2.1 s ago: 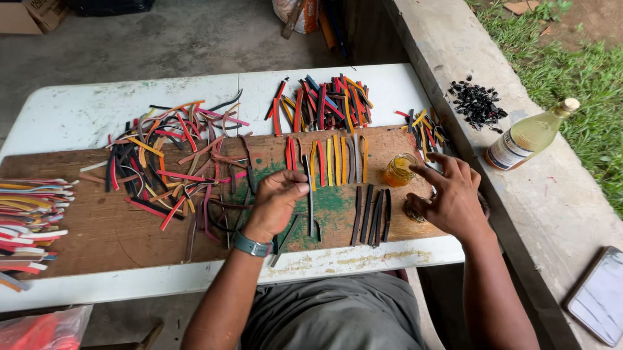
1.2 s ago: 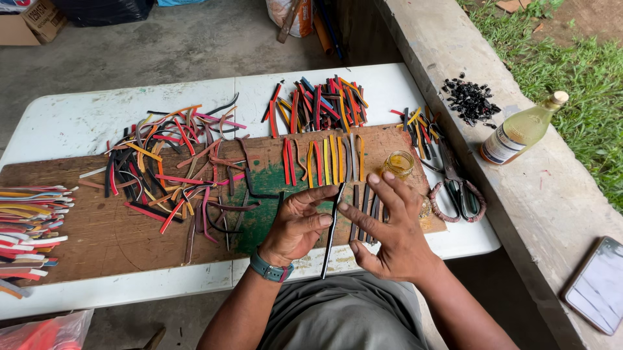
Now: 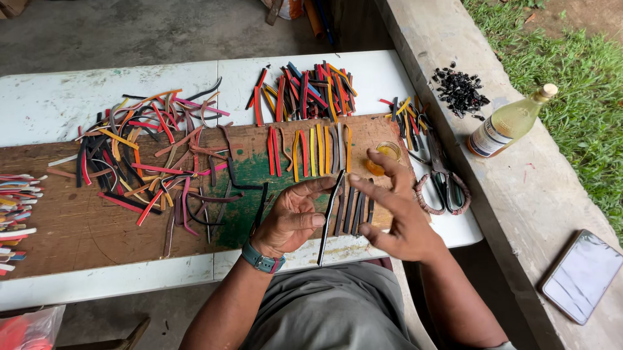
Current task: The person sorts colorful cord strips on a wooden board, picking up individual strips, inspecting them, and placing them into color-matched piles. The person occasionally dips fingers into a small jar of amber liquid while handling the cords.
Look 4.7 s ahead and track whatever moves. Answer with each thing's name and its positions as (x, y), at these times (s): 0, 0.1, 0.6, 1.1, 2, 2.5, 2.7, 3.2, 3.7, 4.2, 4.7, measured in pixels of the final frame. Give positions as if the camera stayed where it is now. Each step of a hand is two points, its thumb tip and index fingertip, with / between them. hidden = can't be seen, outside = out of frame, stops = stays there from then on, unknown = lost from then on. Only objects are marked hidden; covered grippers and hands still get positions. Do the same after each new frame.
black cord strip with white edge: (328, 216) (329, 217) (326, 214) (319, 204) (327, 199) (324, 197) (320, 197) (320, 198) (330, 219) stops
left hand: (320, 223)/(332, 183) (321, 223)/(333, 183) (318, 218)/(330, 179) (313, 209)/(315, 181) (320, 233)/(327, 176) (314, 231)/(324, 175) (311, 230)/(318, 173) (311, 230)/(320, 174) (325, 234)/(334, 192) (320, 226)/(325, 200) (195, 173)/(199, 166)
right hand: (362, 231)/(354, 183) (356, 225)/(354, 173) (348, 245)/(336, 209) (350, 273)/(337, 235) (340, 253)/(337, 207) (347, 277)/(331, 235) (345, 303)/(325, 263) (341, 300)/(326, 264) (413, 221)/(411, 180) (425, 220)/(433, 194) (392, 199)/(404, 178)

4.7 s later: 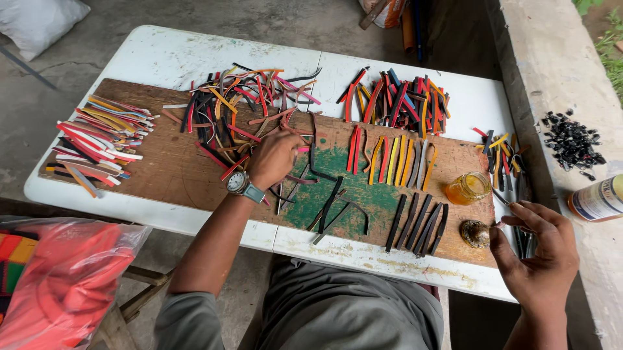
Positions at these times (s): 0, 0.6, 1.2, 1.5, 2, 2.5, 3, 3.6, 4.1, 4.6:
black cord strip with yellow tip: hidden hidden (261, 111) (300, 126) (360, 153) (440, 189) (421, 188) (414, 184) (413, 214) (410, 231)
left hand: (294, 142)/(299, 137) (274, 144)/(274, 143) (267, 107)/(262, 96) (299, 115)/(298, 102) (361, 148)/(365, 110) (433, 189)/(445, 160) (422, 163)/(414, 153) (414, 175)/(416, 156) (407, 201)/(417, 182) (408, 218)/(427, 188)
right hand: (495, 228)/(518, 211) (486, 210)/(502, 183) (462, 209)/(472, 194) (482, 216)/(493, 196) (493, 200)/(517, 166) (450, 224)/(476, 180) (429, 220)/(457, 183) (418, 224)/(449, 191) (464, 249)/(459, 205) (452, 240)/(449, 196)

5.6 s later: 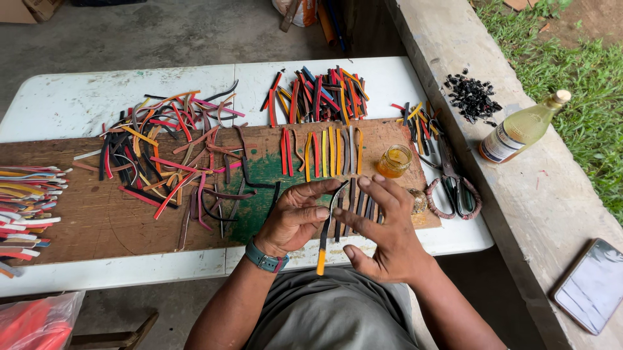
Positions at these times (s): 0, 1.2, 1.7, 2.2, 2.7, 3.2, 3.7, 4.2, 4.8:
black cord strip with yellow tip: (326, 226) (333, 203) (334, 203) (329, 190) (321, 194) (327, 195) (330, 191) (339, 212) (332, 219)
left hand: (325, 213)/(335, 182) (328, 209)/(324, 190) (329, 209)/(332, 174) (326, 201)/(325, 166) (321, 212)/(321, 158) (322, 219)/(332, 161) (323, 222)/(333, 156) (333, 236)/(341, 180) (324, 227)/(331, 189)
right hand: (348, 245)/(341, 209) (402, 174)/(399, 162) (352, 244)/(340, 199) (342, 234)/(355, 188) (349, 247)/(354, 199) (338, 254)/(331, 214) (354, 276)/(337, 245) (413, 212)/(401, 175) (461, 212)/(455, 183)

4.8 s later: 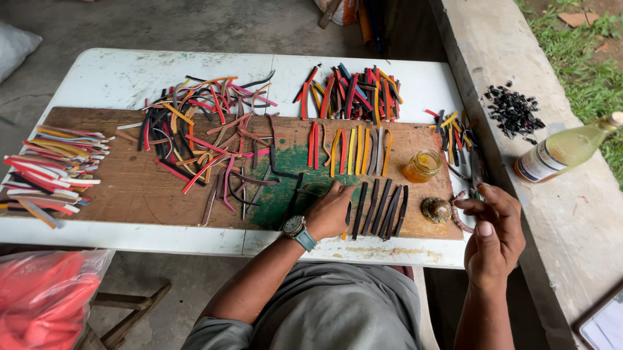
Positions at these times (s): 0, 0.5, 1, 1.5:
small glass jar of amber liquid: (422, 166) (422, 166) (422, 166) (450, 170)
round gold jar lid: (436, 210) (436, 210) (453, 178) (488, 173)
left hand: (339, 222)/(350, 186) (333, 219)/(336, 168) (389, 182)/(382, 150) (445, 196)/(444, 170)
right hand: (487, 223)/(484, 193) (436, 206)/(455, 181) (443, 195)/(456, 173) (476, 188)/(482, 163)

